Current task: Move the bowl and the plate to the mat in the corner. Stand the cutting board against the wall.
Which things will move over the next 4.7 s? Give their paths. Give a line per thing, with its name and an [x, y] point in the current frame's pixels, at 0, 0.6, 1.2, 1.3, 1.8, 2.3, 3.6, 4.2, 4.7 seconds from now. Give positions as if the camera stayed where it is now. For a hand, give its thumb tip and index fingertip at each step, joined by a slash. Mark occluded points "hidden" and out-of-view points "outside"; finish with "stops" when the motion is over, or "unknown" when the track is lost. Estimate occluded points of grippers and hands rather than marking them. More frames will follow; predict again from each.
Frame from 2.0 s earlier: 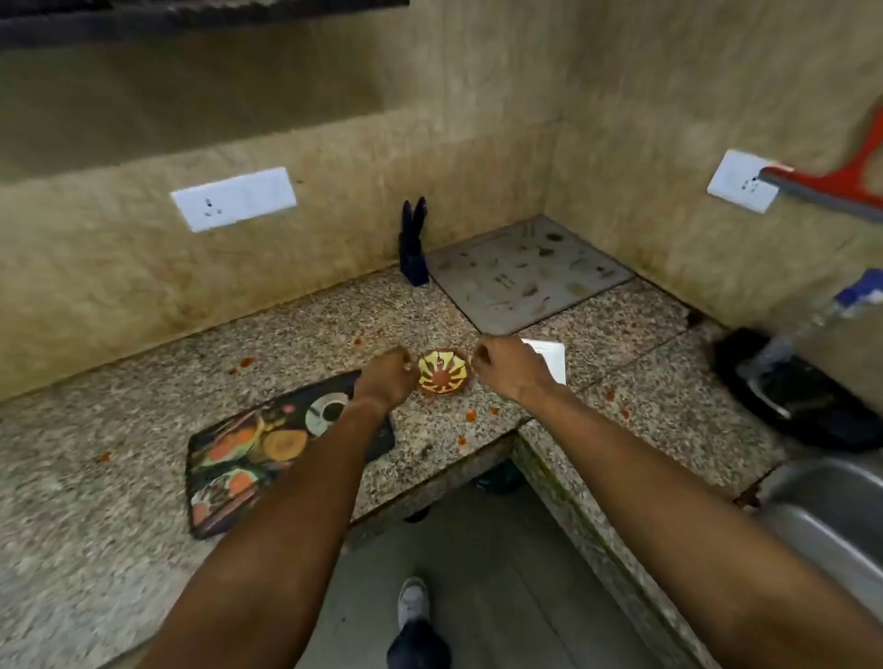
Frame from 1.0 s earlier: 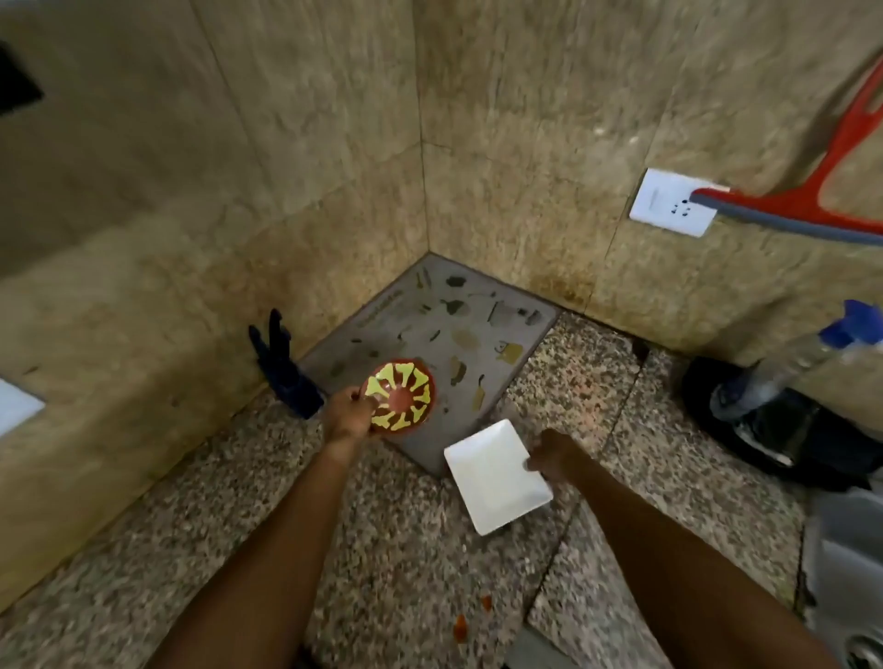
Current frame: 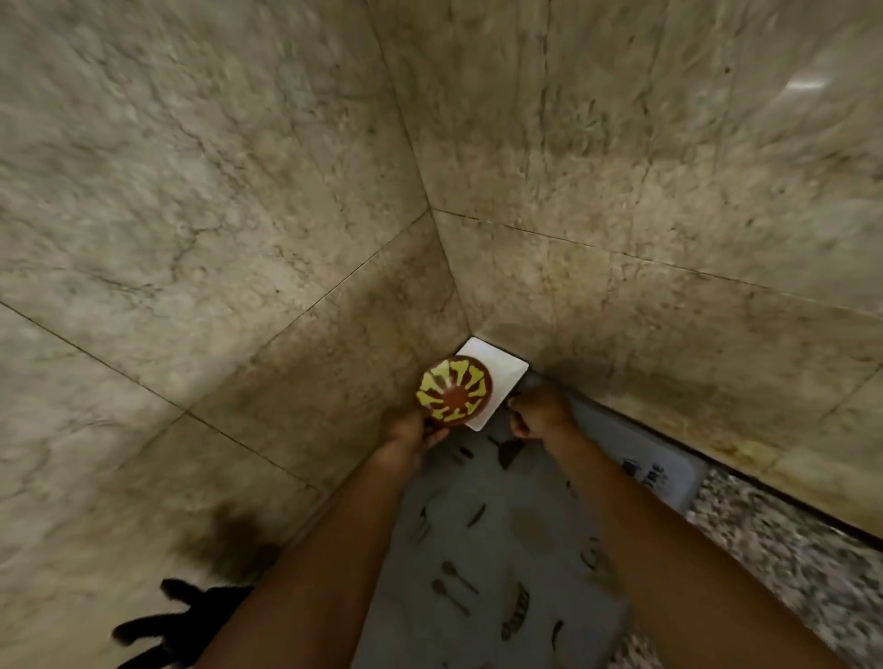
white square plate: [490, 375] [465, 408] stops
black food-print cutting board: outside outside outside outside outside outside [581, 331] [570, 341] [570, 330]
left hand: [427, 400]/[435, 398] [434, 399]/[437, 396] outside outside outside unknown
right hand: [506, 407]/[507, 410] [490, 486]/[494, 499] outside outside outside unknown

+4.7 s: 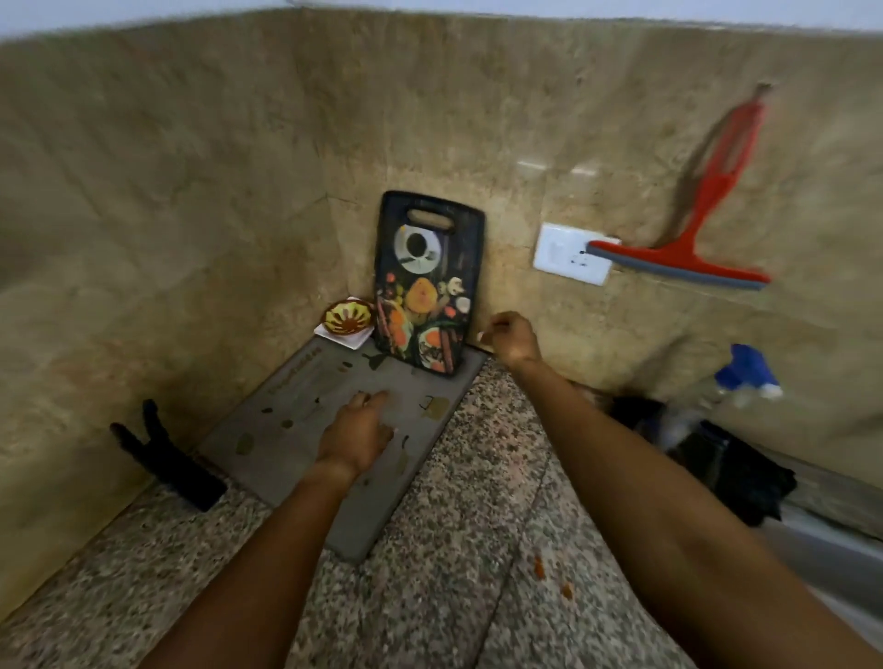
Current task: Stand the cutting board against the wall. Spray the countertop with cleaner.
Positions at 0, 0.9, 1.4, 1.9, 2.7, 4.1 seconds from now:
clear spray bottle with blue nozzle: [701, 403] [739, 424] [706, 445] outside outside outside
left hand: [391, 426]/[383, 390] [691, 463]/[664, 392] [688, 523]/[656, 476] outside/[490, 634] outside outside
right hand: [480, 339]/[488, 328] [721, 405]/[728, 394] [707, 403]/[714, 383] [643, 658]/[637, 635] outside outside

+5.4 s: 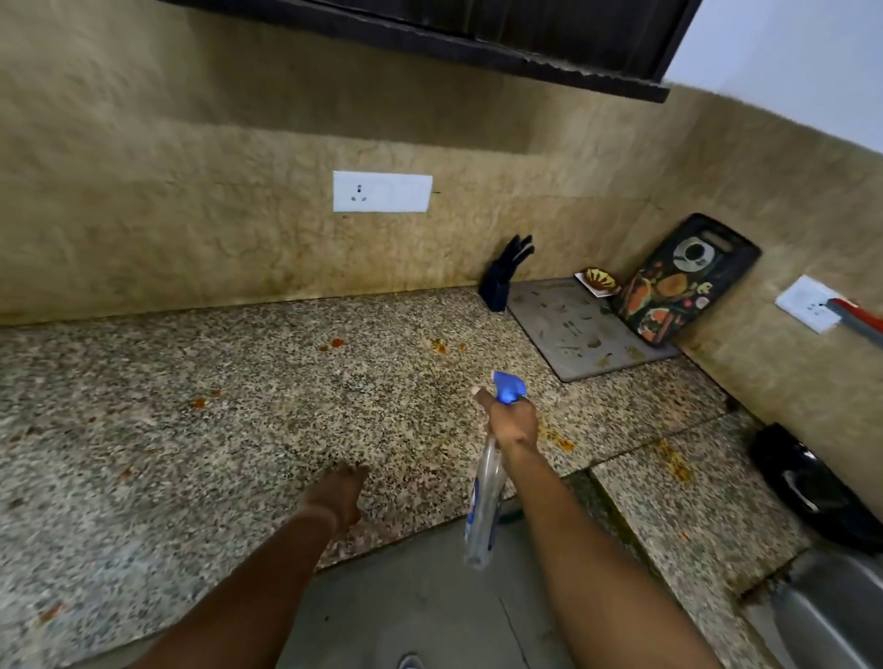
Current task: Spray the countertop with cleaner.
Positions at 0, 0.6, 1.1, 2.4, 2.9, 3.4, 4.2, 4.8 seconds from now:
clear spray bottle with blue nozzle: [488, 476] [449, 432] [411, 431] [200, 595] outside outside outside outside
left hand: [352, 512]/[363, 467] [361, 475]/[358, 440] [333, 501]/[326, 461] [63, 590]/[50, 524] outside outside outside outside
right hand: [473, 388]/[486, 410] [413, 365]/[421, 350] [381, 357]/[403, 374] [136, 496]/[166, 518] [21, 649]/[64, 665] outside outside outside

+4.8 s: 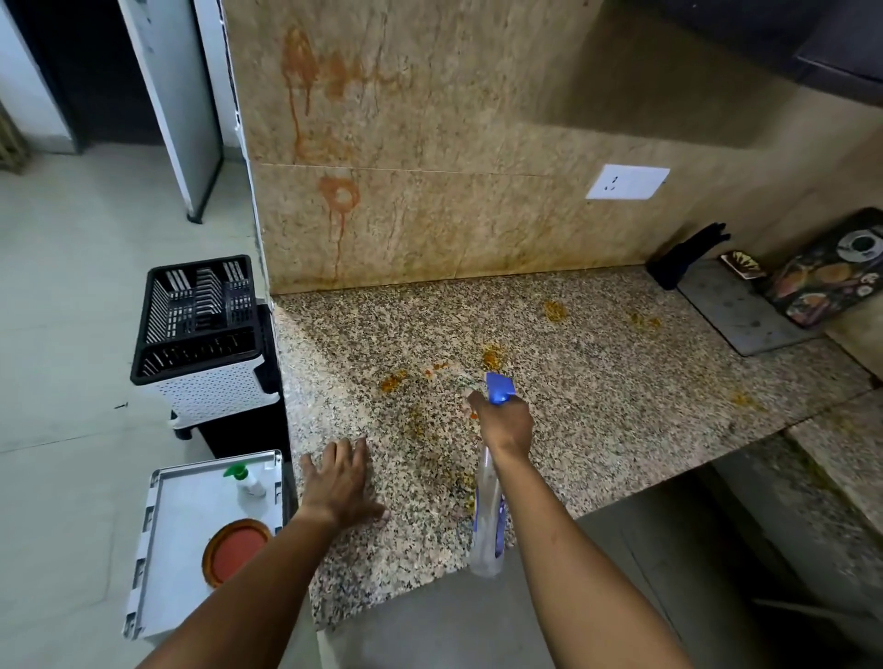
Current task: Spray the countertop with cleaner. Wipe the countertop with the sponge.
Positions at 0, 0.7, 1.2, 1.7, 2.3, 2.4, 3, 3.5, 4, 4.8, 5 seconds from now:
clear spray bottle with blue nozzle: [491, 483] [522, 509] [564, 549] [633, 544] [843, 502] [881, 486] [860, 374] stops
left hand: [392, 505]/[361, 432] [393, 504]/[368, 429] [460, 508]/[439, 434] [512, 513]/[486, 442] [814, 516]/[809, 487] [866, 519]/[853, 491] [859, 390]/[847, 375] [803, 395]/[781, 384] outside outside outside/[881, 386]
right hand: [469, 393]/[482, 410] [498, 423]/[510, 439] [528, 455]/[542, 476] [632, 460]/[637, 477] [853, 449]/[861, 428] outside outside outside outside outside outside

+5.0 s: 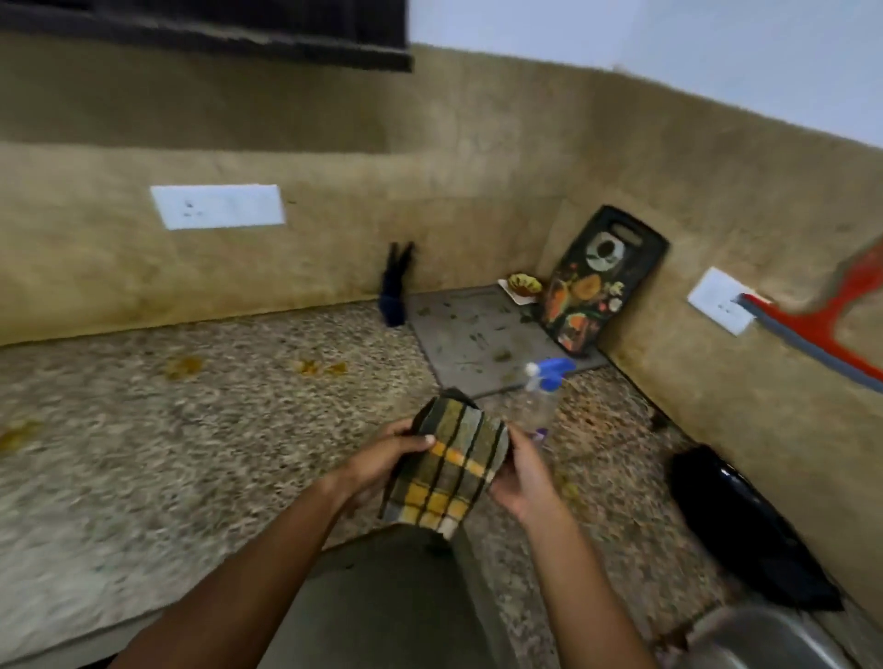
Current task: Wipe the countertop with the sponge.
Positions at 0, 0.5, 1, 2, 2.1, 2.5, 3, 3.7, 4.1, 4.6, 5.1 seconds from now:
green and yellow checked sponge cloth: [446, 463] outside outside outside outside outside outside outside outside outside outside
left hand: [436, 446]/[442, 433] outside outside outside outside outside outside outside outside outside outside
right hand: [494, 420]/[472, 423] outside outside outside outside outside outside outside outside outside outside

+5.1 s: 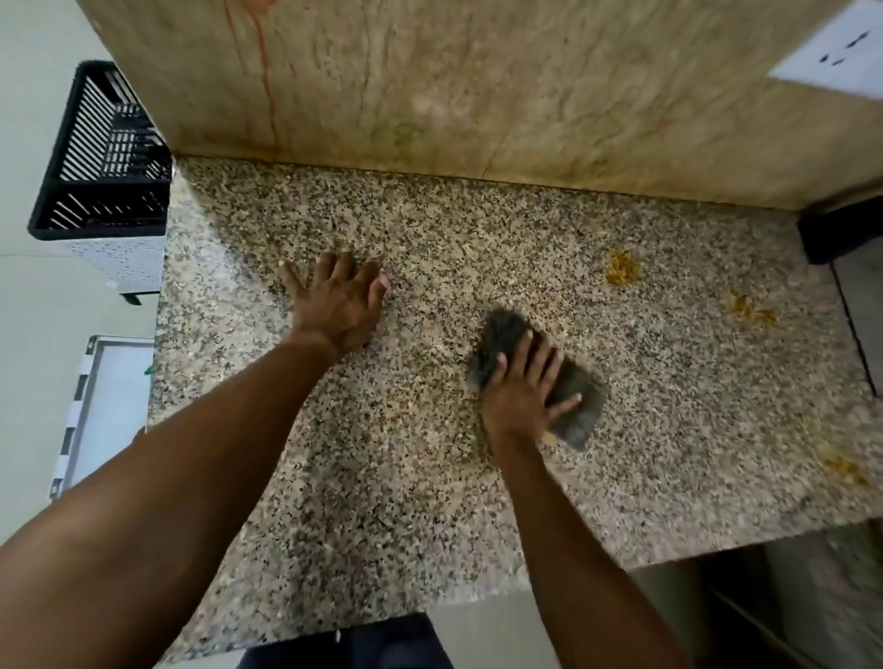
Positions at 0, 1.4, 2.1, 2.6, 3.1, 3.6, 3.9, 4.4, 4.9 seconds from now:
green and yellow checked sponge cloth: [538, 379] [685, 397] [605, 260] [683, 247] [789, 310] [775, 355] [720, 305] [693, 371] [689, 428]
left hand: [384, 282]/[375, 265] [565, 438]/[537, 344] [575, 413]/[545, 316] [628, 367]/[591, 283] [657, 381]/[602, 292] [666, 390]/[622, 292] [653, 375]/[621, 286] [636, 345]/[638, 312] [634, 402]/[607, 358]
right hand: [508, 364]/[541, 339] [648, 389]/[663, 357] [583, 265]/[585, 229] [657, 238]/[660, 218] [767, 295]/[782, 281] [753, 335]/[773, 321] [701, 298]/[714, 271] [665, 374]/[685, 340] [661, 426]/[675, 392]

